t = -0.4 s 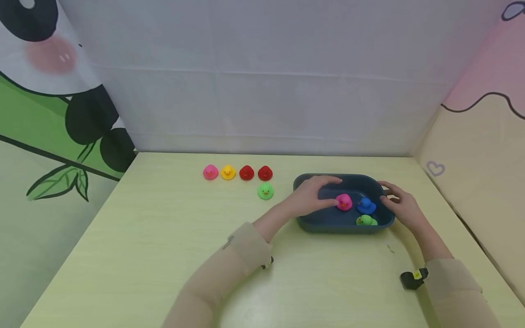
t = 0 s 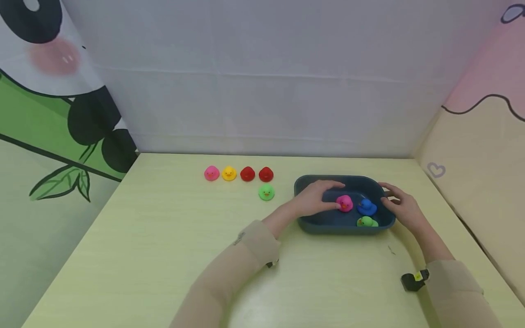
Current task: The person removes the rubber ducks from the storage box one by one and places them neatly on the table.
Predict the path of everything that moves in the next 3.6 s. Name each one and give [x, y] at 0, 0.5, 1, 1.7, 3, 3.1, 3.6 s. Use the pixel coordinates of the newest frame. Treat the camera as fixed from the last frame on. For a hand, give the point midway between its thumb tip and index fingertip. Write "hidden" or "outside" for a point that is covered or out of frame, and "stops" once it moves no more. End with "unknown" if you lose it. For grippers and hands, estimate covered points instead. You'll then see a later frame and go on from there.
pink rubber duck: [345, 203] [345, 203] [345, 203] [346, 199] [343, 199] [343, 199] [338, 195]

